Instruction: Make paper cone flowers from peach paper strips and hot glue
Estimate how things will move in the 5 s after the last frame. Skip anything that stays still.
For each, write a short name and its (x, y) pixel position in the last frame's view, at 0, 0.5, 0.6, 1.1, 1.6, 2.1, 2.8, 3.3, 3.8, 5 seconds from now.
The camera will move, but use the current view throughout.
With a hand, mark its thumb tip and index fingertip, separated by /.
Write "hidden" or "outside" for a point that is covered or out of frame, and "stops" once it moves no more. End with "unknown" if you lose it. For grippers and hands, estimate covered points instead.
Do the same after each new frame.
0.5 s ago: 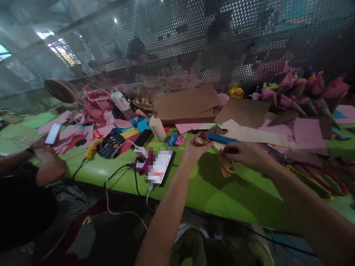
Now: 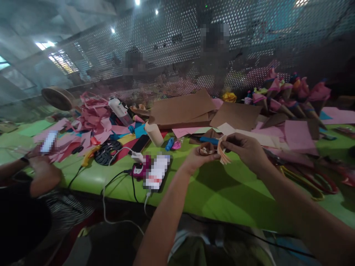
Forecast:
folded peach paper strips: (222, 150) (220, 146) (218, 145) (217, 144) (219, 143) (217, 143) (217, 142) (217, 147) (217, 147) (217, 144)
left hand: (223, 157)/(216, 152) (223, 156)/(214, 150) (221, 156)/(212, 149) (220, 156)/(212, 150) (220, 156)/(213, 146) (221, 156)/(212, 145) (226, 157)/(219, 142) (221, 155)/(219, 146) stops
right hand: (220, 141)/(223, 144) (219, 143)/(217, 145) (219, 145)/(215, 142) (214, 152)/(214, 148) (217, 147)/(219, 144) (216, 146)/(216, 146) (214, 147)/(216, 143) (222, 142)/(224, 145) (223, 141)/(227, 145) (214, 147)/(217, 151)

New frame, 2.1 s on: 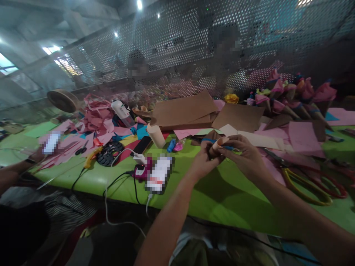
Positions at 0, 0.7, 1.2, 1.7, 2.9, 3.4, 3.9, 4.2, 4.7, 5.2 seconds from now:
left hand: (224, 158)/(215, 147) (229, 159)/(221, 143) (224, 157)/(222, 147) (226, 158)/(222, 147) (224, 157)/(220, 147) (219, 148)/(221, 149) (213, 143)/(218, 147) (215, 144)/(218, 146) (214, 143)/(220, 150) (213, 143)/(217, 144)
right hand: (218, 148)/(218, 147) (217, 149)/(218, 145) (225, 144)/(226, 147) (225, 143)/(229, 147) (217, 149)/(220, 153) (217, 152)/(217, 156) (219, 151)/(217, 153) (219, 151)/(217, 149) (222, 151)/(220, 153) (221, 151)/(219, 152)

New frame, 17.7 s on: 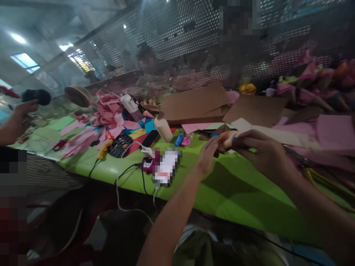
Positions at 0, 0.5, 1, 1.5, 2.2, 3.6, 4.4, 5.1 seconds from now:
left hand: (220, 135)/(226, 142) (224, 134)/(226, 145) (223, 136)/(226, 143) (224, 137)/(225, 145) (225, 138)/(227, 142) (227, 140)/(223, 148) (229, 149)/(228, 146) (227, 147)/(228, 142)
right hand: (235, 145)/(230, 147) (233, 147)/(228, 150) (230, 147)/(228, 152) (232, 148)/(227, 152) (230, 149)/(229, 153) stops

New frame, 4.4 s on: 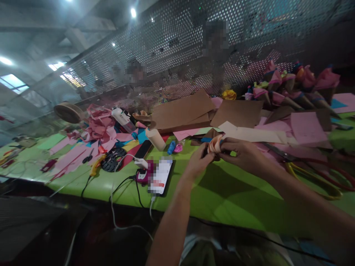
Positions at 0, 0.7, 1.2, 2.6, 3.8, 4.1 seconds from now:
brown paper cone: (212, 154) (211, 157) (212, 156) (211, 154) (207, 149) (204, 148)
left hand: (217, 153)/(216, 150) (215, 151)/(216, 146) (219, 151)/(217, 148) (217, 152)/(218, 144) (214, 143)/(213, 147) (211, 143)/(211, 148)

